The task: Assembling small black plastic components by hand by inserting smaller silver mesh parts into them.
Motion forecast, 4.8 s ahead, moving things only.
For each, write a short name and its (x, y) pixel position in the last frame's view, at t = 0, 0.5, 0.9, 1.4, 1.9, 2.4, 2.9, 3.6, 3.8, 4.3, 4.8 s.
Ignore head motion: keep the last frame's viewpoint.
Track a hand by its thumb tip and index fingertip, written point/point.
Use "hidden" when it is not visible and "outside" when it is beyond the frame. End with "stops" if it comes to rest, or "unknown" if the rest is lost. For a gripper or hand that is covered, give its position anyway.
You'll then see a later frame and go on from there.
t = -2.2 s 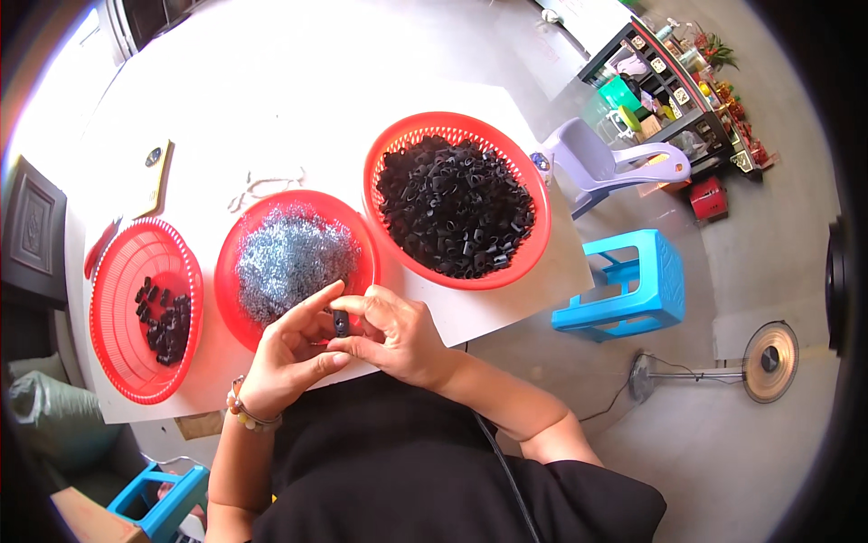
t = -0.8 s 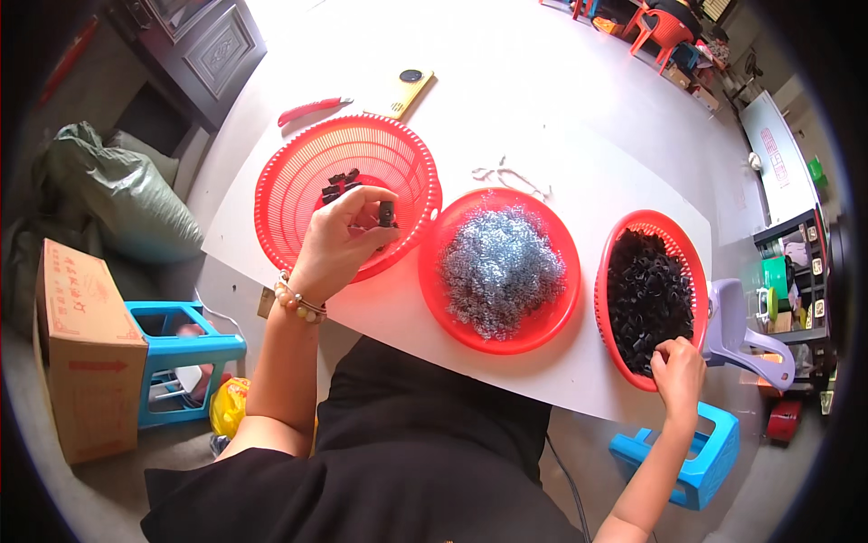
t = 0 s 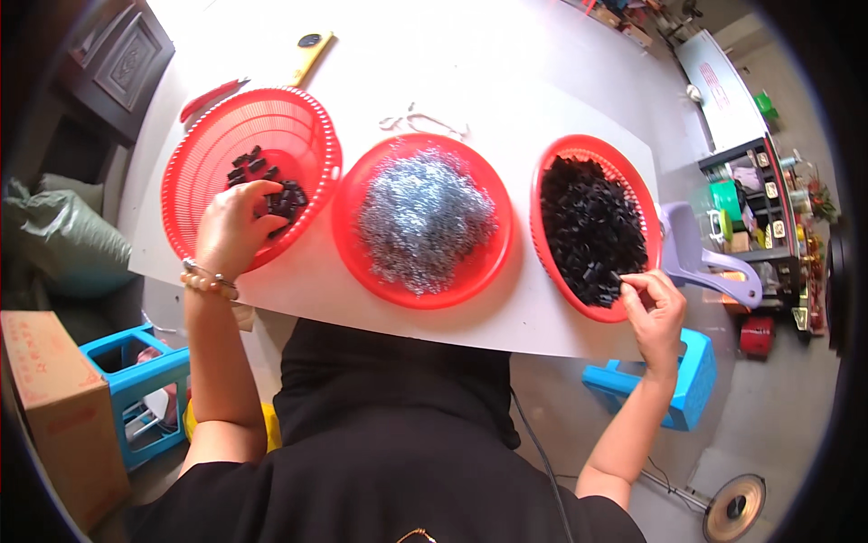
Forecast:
small black plastic piece: (614, 278) (481, 294) (455, 285) (425, 275) (415, 267) (437, 268) (440, 285) (411, 256) (421, 265) (431, 272) (457, 283)
small black plastic piece: hidden hidden hidden hidden hidden hidden hidden hidden hidden (605, 265) (473, 280)
left hand: (277, 223)/(275, 183) (448, 296)/(449, 275) (444, 280)/(445, 272) (418, 262)/(431, 257) (407, 255)/(419, 249) (426, 254)/(436, 249) (431, 277)/(441, 268) (397, 246)/(414, 238) (410, 252)/(426, 244) (421, 259)/(432, 253) (445, 271)/(456, 263)
right hand: (629, 287)/(628, 282) (495, 304)/(496, 293) (453, 307)/(457, 295) (480, 260)/(489, 261) (477, 265)/(485, 265) (452, 286)/(462, 282) (445, 297)/(469, 293) (618, 257)/(622, 258) (606, 263)/(614, 260) (605, 272)/(607, 266) (490, 290)/(489, 274)

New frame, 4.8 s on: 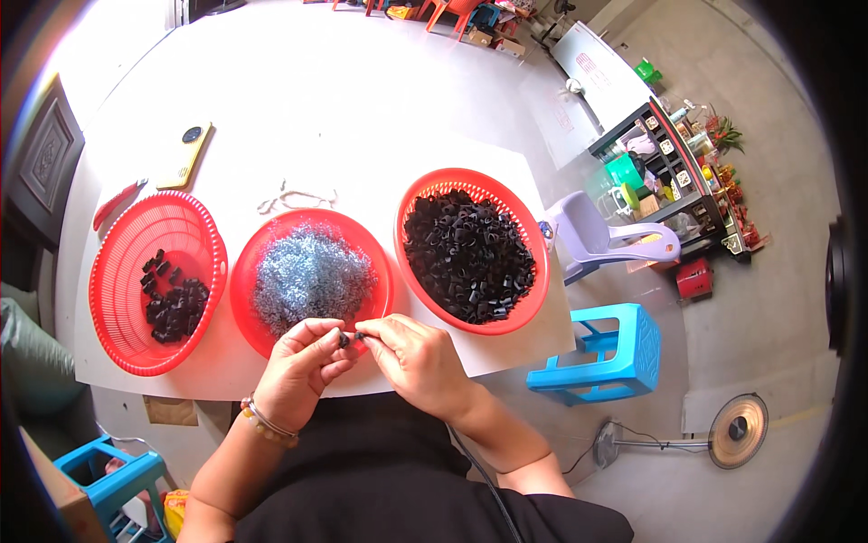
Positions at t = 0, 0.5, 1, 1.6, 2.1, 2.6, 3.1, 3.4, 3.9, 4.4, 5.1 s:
small black plastic piece: (343, 341) (342, 329) (346, 335) (335, 332) (344, 342) (348, 354) (360, 345) (356, 352) (366, 357) stops
small black plastic piece: (354, 335) (366, 333) (352, 336) (344, 337) (348, 347) (350, 358) (362, 349) (358, 357) (367, 361) stops
left hand: (329, 333)/(339, 323) (325, 324)/(336, 314) (330, 330)/(336, 320) (340, 336)/(336, 322) (347, 346)/(327, 288) (347, 355)/(343, 308) (344, 357)/(353, 320) (341, 363)/(350, 314) (354, 367)/(352, 333) (352, 371)/(357, 329) (377, 395)/(373, 328)
right hand: (372, 340)/(367, 326) (375, 334)/(370, 322) (358, 337)/(356, 332) (357, 339)/(354, 332) (346, 368)/(338, 321) (345, 378)/(336, 337) (352, 372)/(345, 327) (349, 381)/(340, 334) (356, 385)/(350, 341) (355, 385)/(351, 345) (356, 374)/(360, 349)

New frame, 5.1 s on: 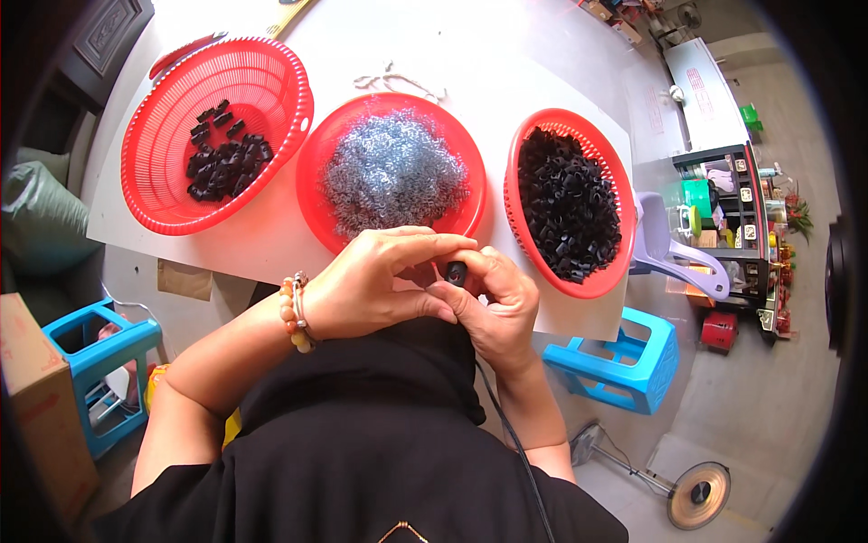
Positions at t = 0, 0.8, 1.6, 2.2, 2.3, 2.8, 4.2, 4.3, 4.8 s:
small black plastic piece: (456, 274) (426, 259) hidden hidden hidden hidden hidden hidden hidden
small black plastic piece: (456, 278) (425, 264) hidden hidden hidden hidden hidden hidden hidden
small black plastic piece: hidden hidden hidden (596, 247) (532, 260) (397, 255) (378, 237) stops
left hand: (449, 319)/(471, 242) (430, 254)/(447, 197) (189, 130)/(195, 121) (228, 126)/(233, 110) (315, 177)/(324, 160) (396, 257)/(407, 248) (378, 237)/(386, 229) stops
right hand: (431, 288)/(445, 261) (409, 277)/(435, 217) (588, 247)/(595, 237) (588, 253)/(602, 250) (529, 273)/(543, 265) (436, 253)/(443, 245) (463, 236)/(470, 248) (461, 233)/(467, 241) (452, 230)/(456, 233)

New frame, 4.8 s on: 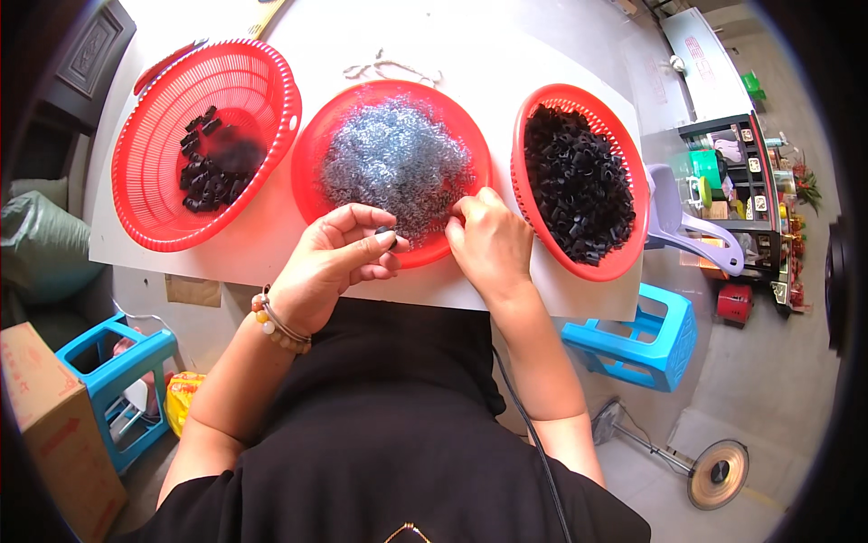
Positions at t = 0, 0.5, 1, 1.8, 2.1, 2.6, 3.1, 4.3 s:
small black plastic piece: (384, 233) (404, 237) (418, 246) (384, 244) (391, 248) (417, 242) (427, 246) (432, 242)
small black plastic piece: hidden hidden hidden hidden hidden (553, 236) (435, 252) (437, 253)
left hand: (381, 234)/(391, 222) (393, 228)/(403, 220) (410, 241)/(416, 231) (375, 232)/(388, 219) (378, 236)/(394, 224) (402, 227)/(413, 221) (409, 232)/(422, 225) (436, 255)/(443, 218)
right hand: (459, 217)/(464, 220) (443, 258)/(451, 253) (434, 256)/(443, 252) (588, 217)/(594, 211) (596, 202)/(598, 189) (559, 243)/(566, 221) (444, 259)/(442, 251) (442, 272)/(448, 221)

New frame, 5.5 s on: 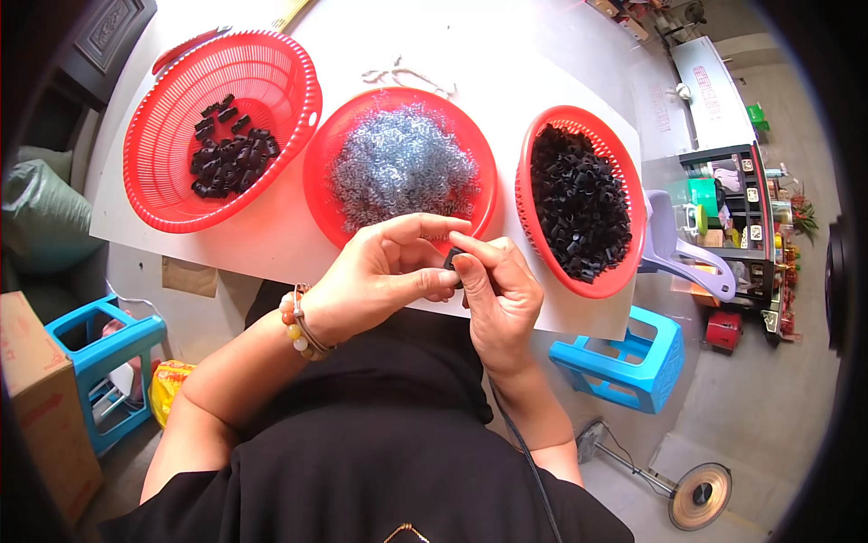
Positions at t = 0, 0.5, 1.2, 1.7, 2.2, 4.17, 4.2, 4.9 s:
small black plastic piece: (453, 259) (432, 243) (442, 254) (436, 248) (441, 246) (464, 284) (464, 284) (473, 288)
small black plastic piece: (456, 266) (443, 259) (449, 259) (447, 254) (449, 251) (463, 291) (463, 291) (473, 293)
left hand: (453, 275)/(466, 229) (434, 251)/(443, 238) (427, 243)/(447, 241) (431, 246)/(443, 233) (448, 259)/(454, 228) (446, 297)/(464, 244) (446, 298)/(466, 247) (463, 337)/(476, 259)
right hand: (458, 261)/(454, 236) (444, 273)/(449, 241) (460, 267)/(454, 248) (457, 264)/(460, 257) (461, 262)/(458, 255) (443, 313)/(455, 260) (443, 313)/(455, 260) (452, 306)/(462, 265)

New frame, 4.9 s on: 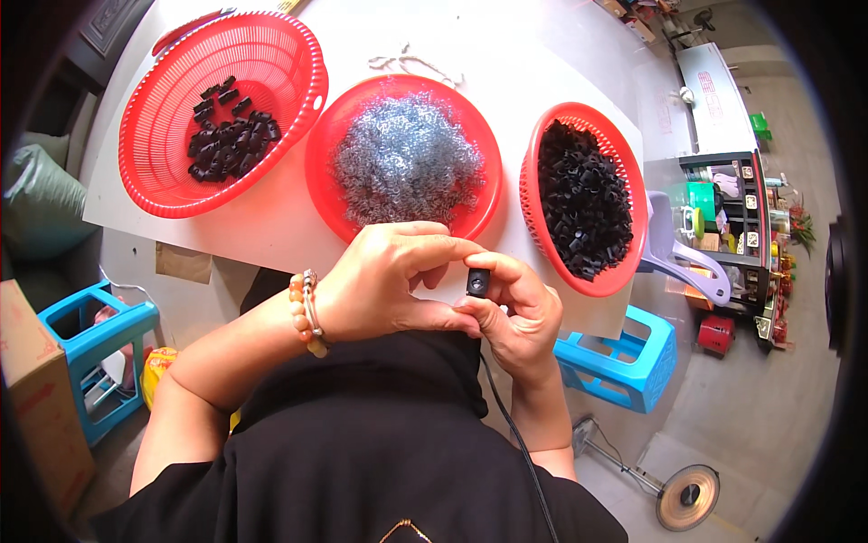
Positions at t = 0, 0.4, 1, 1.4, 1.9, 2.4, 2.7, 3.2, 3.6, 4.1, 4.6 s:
small black plastic piece: (477, 282) (469, 284) (455, 252) (410, 183) hidden hidden hidden hidden hidden hidden hidden
small black plastic piece: (477, 288) (469, 289) (454, 258) (410, 188) hidden hidden hidden hidden hidden hidden hidden
small black plastic piece: hidden hidden hidden hidden hidden (595, 262) (540, 278) (417, 271) (399, 255) (409, 237) (432, 246)
tiny silver spring: hidden hidden hidden hidden hidden hidden hidden hidden (459, 202) (468, 219) (441, 246)
left hand: (466, 332)/(482, 254) (465, 323)/(478, 255) (461, 298)/(468, 226) (400, 193)/(417, 156) (184, 115)/(194, 101) (221, 116)/(231, 101) (424, 251)/(426, 268) (417, 253)/(440, 260) (396, 233)/(416, 243) (403, 228)/(419, 223) (416, 235)/(431, 228)
right hand: (456, 300)/(467, 259) (450, 303)/(459, 262) (438, 273)/(453, 228) (469, 280)/(509, 220) (595, 267)/(597, 258) (591, 270)/(594, 260) (549, 290)/(551, 270) (465, 239)/(468, 223) (469, 206)/(479, 208) (476, 225)/(474, 212) (449, 258)/(449, 239)

